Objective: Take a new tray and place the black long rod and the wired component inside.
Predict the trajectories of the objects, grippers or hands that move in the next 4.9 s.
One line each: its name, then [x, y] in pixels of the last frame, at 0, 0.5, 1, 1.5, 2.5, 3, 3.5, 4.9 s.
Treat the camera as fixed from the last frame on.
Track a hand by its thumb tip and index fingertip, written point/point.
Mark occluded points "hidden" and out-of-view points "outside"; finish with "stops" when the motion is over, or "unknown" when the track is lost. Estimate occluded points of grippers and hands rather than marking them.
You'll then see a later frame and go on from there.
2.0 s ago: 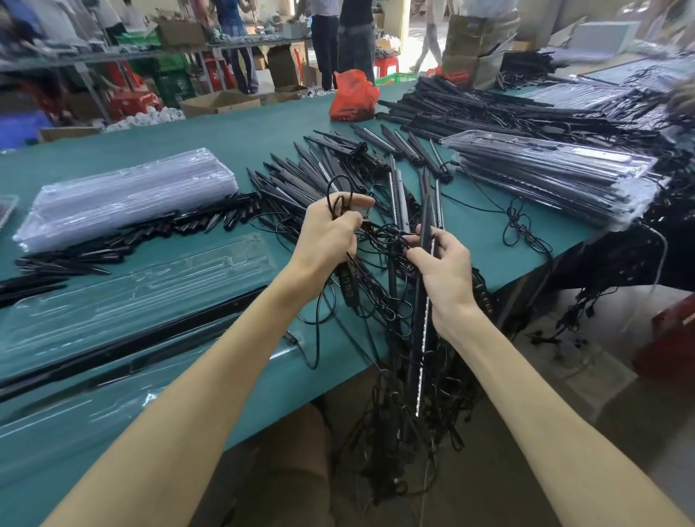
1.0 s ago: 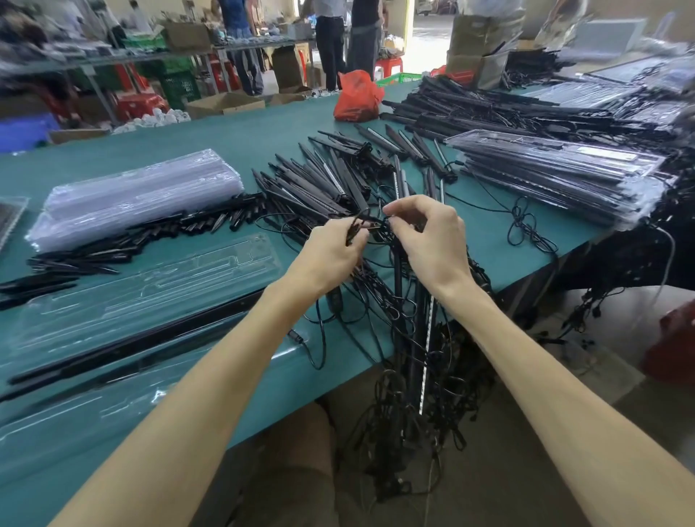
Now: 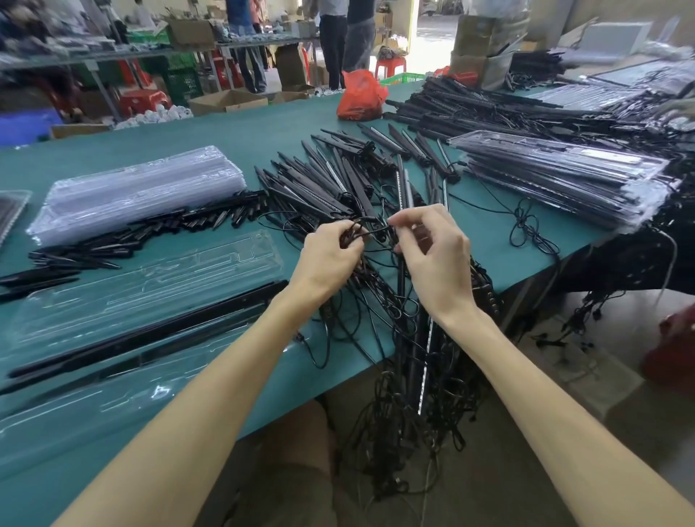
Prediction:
black LED light bars with cable and inline controller: [339, 277] [345, 286] [349, 293] [344, 288] [243, 290] [200, 321] [181, 320] [131, 306]
left hand: [357, 235]/[362, 242] [382, 235]/[387, 237] [388, 235]/[379, 245] [383, 215]/[365, 235] [239, 177]/[249, 191] [209, 266]/[202, 276] [163, 335]/[173, 305] [171, 290]/[177, 287]
right hand: [404, 226]/[394, 220] [414, 232]/[403, 218] [391, 252]/[401, 232] [407, 239]/[406, 246] [411, 245]/[416, 231] [271, 298]/[270, 276] [267, 289]/[269, 281] [268, 290]/[259, 275]

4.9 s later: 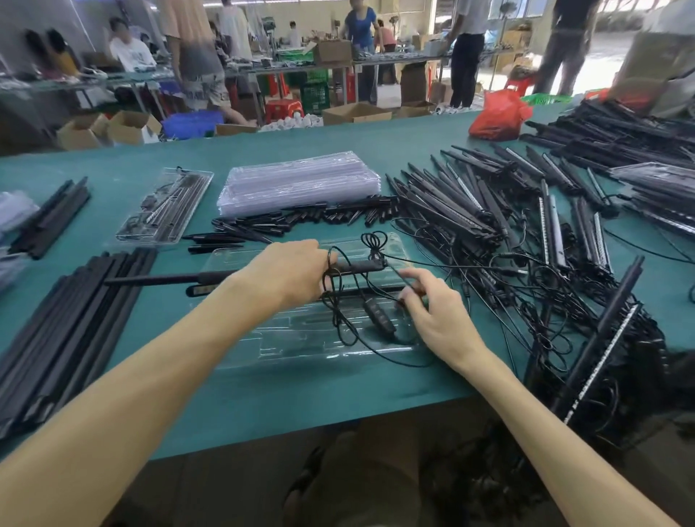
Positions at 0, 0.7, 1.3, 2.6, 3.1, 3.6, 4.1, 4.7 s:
black LED light bars with cable and inline controller: [293, 276] [268, 286] [276, 284] [284, 284] [278, 300] [290, 299] [299, 301] [304, 301]
left hand: [325, 270]/[328, 269] [304, 251]/[303, 258] [294, 242]/[300, 242] [272, 264]/[268, 253] [268, 274]/[257, 302] [290, 307]/[295, 278] [305, 307]/[308, 287] [307, 300]/[311, 286]
right hand: [406, 289]/[398, 273] [393, 289]/[419, 251] [384, 306]/[388, 303] [392, 302]/[377, 283] [467, 307]/[464, 262] [462, 307]/[463, 266] [464, 303]/[462, 264] [454, 296]/[445, 273]

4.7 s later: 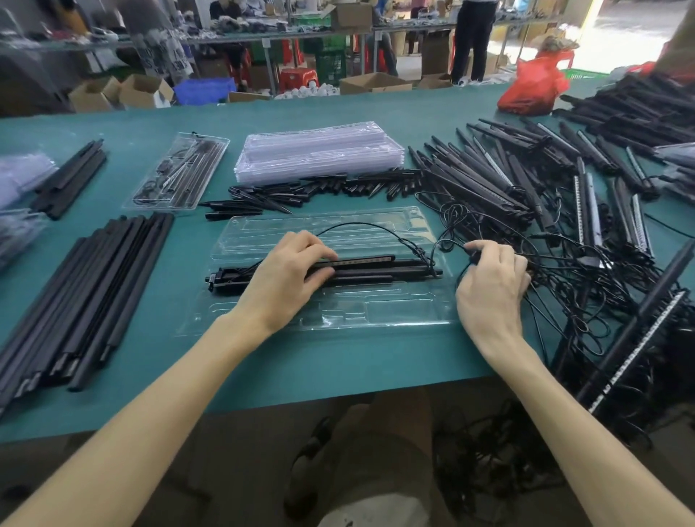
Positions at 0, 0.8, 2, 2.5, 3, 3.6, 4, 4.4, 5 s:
left hand: [330, 269]/[333, 255] [316, 256]/[322, 263] [327, 269]/[318, 267] [314, 273]/[319, 260] [315, 284]/[314, 270] [316, 275]/[315, 271] [310, 276]/[304, 273] [302, 285]/[303, 284] [320, 271]/[327, 262]
right hand: [483, 272]/[474, 248] [474, 253]/[464, 248] [467, 255]/[447, 259] [472, 254]/[451, 257] [469, 256]/[448, 259] [464, 258]/[445, 260] [448, 264]/[431, 261] [448, 266]/[431, 273] [447, 266]/[431, 272]

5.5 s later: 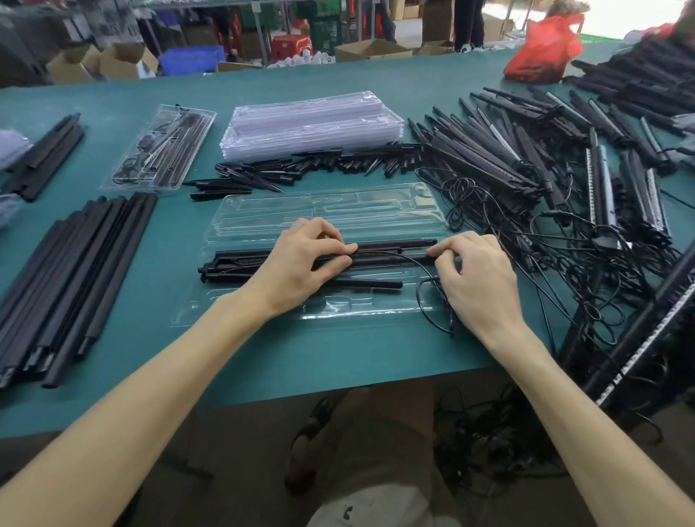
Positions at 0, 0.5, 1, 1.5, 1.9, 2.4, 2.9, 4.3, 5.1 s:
black LED light bars with cable and inline controller: [320, 262] [319, 260] [319, 257] [327, 261] [321, 248] [324, 247] [322, 245] [310, 248] [304, 248]
left hand: [348, 257]/[354, 249] [358, 261]/[353, 250] [314, 241]/[323, 230] [333, 243]/[341, 218] [321, 233]/[330, 208] [321, 235]/[329, 209] [349, 214]/[354, 220] [278, 172]/[286, 182] [255, 245]/[244, 279]
right hand: [450, 248]/[433, 255] [448, 248]/[431, 255] [450, 247]/[429, 254] [453, 246]/[434, 252] [463, 231]/[463, 237] [452, 235]/[462, 274] [435, 194]/[444, 242] [400, 248]/[404, 249] [400, 245]/[397, 244]

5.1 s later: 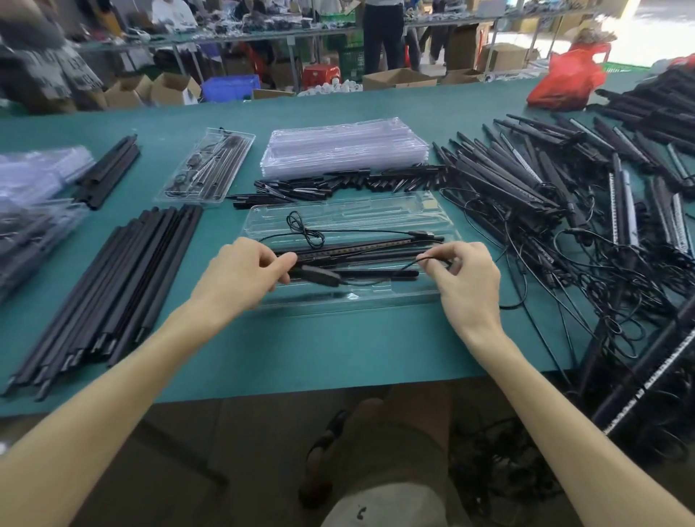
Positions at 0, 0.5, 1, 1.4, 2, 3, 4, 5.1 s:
left hand: [293, 253]/[281, 284] [341, 299]/[348, 281] [339, 292]/[354, 279] [349, 290]/[361, 278] [354, 291]/[360, 285] [335, 257]/[339, 257] [389, 263]/[393, 260] [313, 266]/[317, 263]
right hand: [424, 258]/[422, 257] [430, 249]/[433, 252] [429, 250]/[432, 252] [428, 251]/[433, 255] [424, 252]/[429, 256] [430, 238]/[439, 253] [423, 243]/[433, 255] [409, 262]/[412, 245]

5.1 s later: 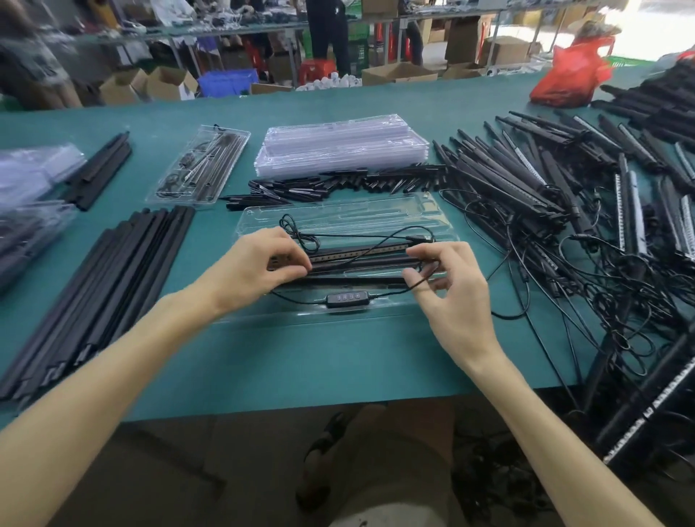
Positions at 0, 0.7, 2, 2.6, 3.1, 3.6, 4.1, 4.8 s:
black LED light bars with cable and inline controller: [337, 263] [325, 273] [309, 257] [304, 249] [275, 217] [206, 240] [180, 234] [180, 234]
left hand: [305, 273]/[309, 271] [338, 296]/[339, 283] [276, 256]/[289, 243] [265, 263]/[275, 244] [247, 244]/[251, 216] [195, 262]/[193, 256] [327, 250]/[330, 217] [270, 221]/[294, 204]
right hand: [406, 270]/[409, 253] [386, 286]/[393, 268] [403, 283]/[410, 256] [380, 285]/[397, 234] [377, 288]/[397, 233] [376, 290]/[392, 249] [377, 292]/[391, 257] [377, 294]/[387, 265]

